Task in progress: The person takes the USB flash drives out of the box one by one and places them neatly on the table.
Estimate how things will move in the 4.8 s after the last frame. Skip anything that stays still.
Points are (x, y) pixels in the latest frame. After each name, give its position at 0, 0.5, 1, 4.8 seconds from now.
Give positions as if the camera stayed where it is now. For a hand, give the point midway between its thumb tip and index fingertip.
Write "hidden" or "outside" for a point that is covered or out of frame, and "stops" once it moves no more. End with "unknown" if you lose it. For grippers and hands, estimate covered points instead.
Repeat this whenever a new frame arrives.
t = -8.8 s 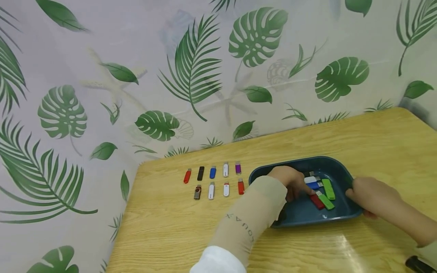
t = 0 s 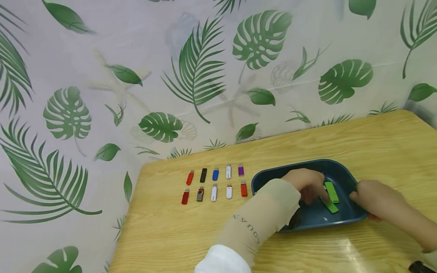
green USB flash drive: (330, 205) (321, 203) (313, 201) (246, 210)

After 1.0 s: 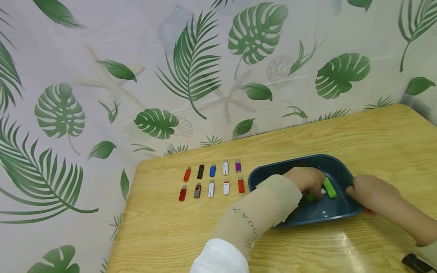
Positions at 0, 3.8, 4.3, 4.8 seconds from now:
green USB flash drive: (310, 196) (243, 206) stops
left hand: (315, 190) (244, 190) (267, 180) (288, 179)

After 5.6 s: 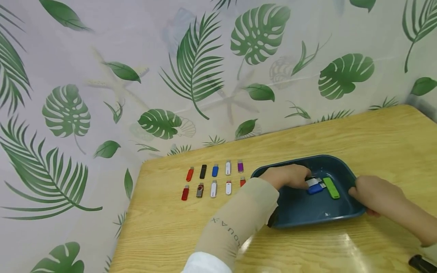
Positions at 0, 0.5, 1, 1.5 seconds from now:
green USB flash drive: (331, 187) (334, 189) (327, 194) (329, 201)
left hand: (311, 177) (332, 180) (336, 191) (329, 195)

